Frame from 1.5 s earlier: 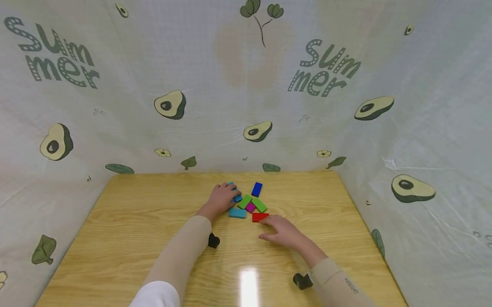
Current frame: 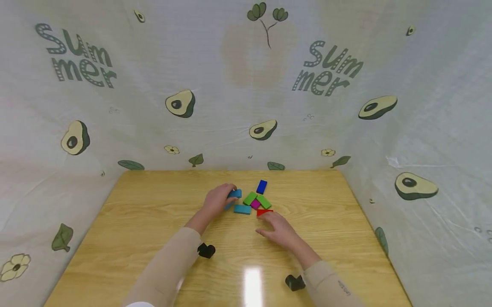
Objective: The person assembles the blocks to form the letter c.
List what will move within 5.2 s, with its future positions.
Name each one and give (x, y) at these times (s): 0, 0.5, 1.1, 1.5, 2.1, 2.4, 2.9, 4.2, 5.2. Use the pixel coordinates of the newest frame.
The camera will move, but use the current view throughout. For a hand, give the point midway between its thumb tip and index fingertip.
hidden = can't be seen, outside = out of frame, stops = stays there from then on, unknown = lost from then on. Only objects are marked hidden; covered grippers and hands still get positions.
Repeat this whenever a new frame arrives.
long teal-blue block: (234, 194) (227, 206) (225, 234) (225, 242) (225, 248) (225, 249) (226, 247) (239, 242) (239, 241)
left hand: (237, 197) (230, 211) (230, 234) (229, 241) (230, 243) (228, 246) (227, 252) (238, 245) (237, 242)
right hand: (258, 227) (251, 229) (245, 239) (247, 242) (247, 244) (246, 245) (247, 247) (250, 246) (248, 220)

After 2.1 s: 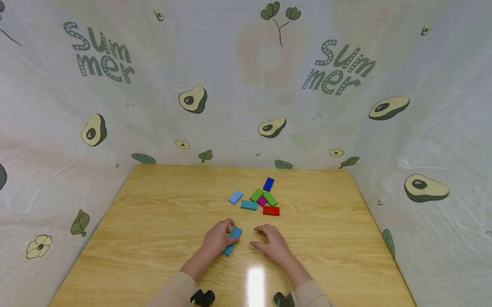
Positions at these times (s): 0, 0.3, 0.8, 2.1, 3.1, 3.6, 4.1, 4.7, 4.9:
long teal-blue block: (232, 241) (232, 242) (233, 240) (245, 236) stops
right hand: (253, 239) (252, 240) (253, 241) (256, 241) (255, 215) (253, 210) stops

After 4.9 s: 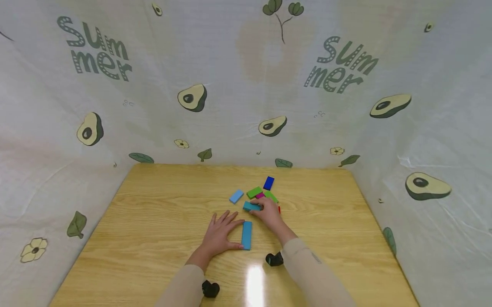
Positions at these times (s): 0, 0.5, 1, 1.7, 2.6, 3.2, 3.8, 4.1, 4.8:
short teal block: (252, 207) (257, 216) (259, 227) (258, 246) (255, 259) (253, 260) stops
right hand: (251, 209) (256, 218) (257, 231) (256, 250) (252, 262) stops

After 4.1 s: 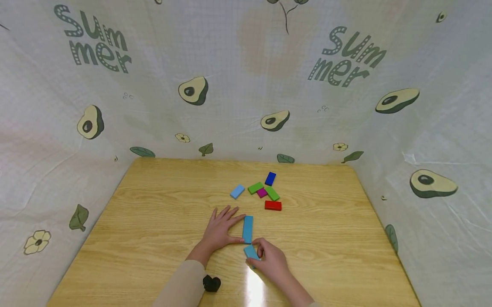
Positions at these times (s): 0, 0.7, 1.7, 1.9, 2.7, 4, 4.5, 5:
light blue block: (238, 191) (238, 191) (238, 191) (238, 191) (238, 191) (239, 191) (248, 194) (253, 200)
right hand: (250, 256) (249, 257) (261, 217) (260, 209) (244, 196) (242, 191) (251, 194) (257, 201)

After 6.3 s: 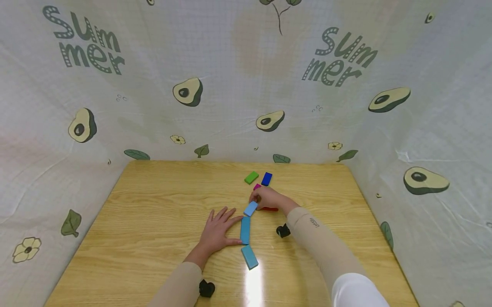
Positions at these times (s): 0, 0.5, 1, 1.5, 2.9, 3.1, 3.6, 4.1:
red block: (270, 209) (270, 209) (270, 209) (268, 206) (269, 217) (269, 222) (269, 227) (270, 213)
right hand: (254, 209) (254, 209) (257, 207) (264, 210) (265, 220) (264, 225) (264, 231) (265, 215)

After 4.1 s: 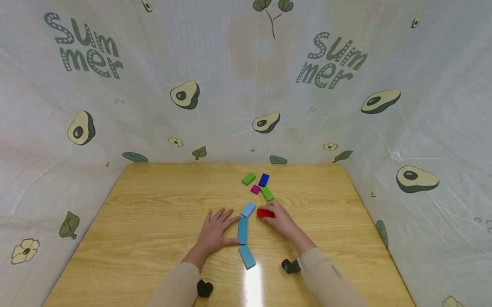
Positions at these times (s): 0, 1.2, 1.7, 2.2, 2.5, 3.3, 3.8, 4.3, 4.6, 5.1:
red block: (266, 213) (263, 202) stops
green block: (268, 194) (268, 194) (268, 194) (268, 194) (268, 194) (268, 194) (266, 181) (262, 178) (262, 179) (265, 180)
right hand: (261, 215) (260, 204) (259, 204) (258, 204) (258, 204) (258, 201) (262, 189) (259, 190) (260, 190) (265, 190)

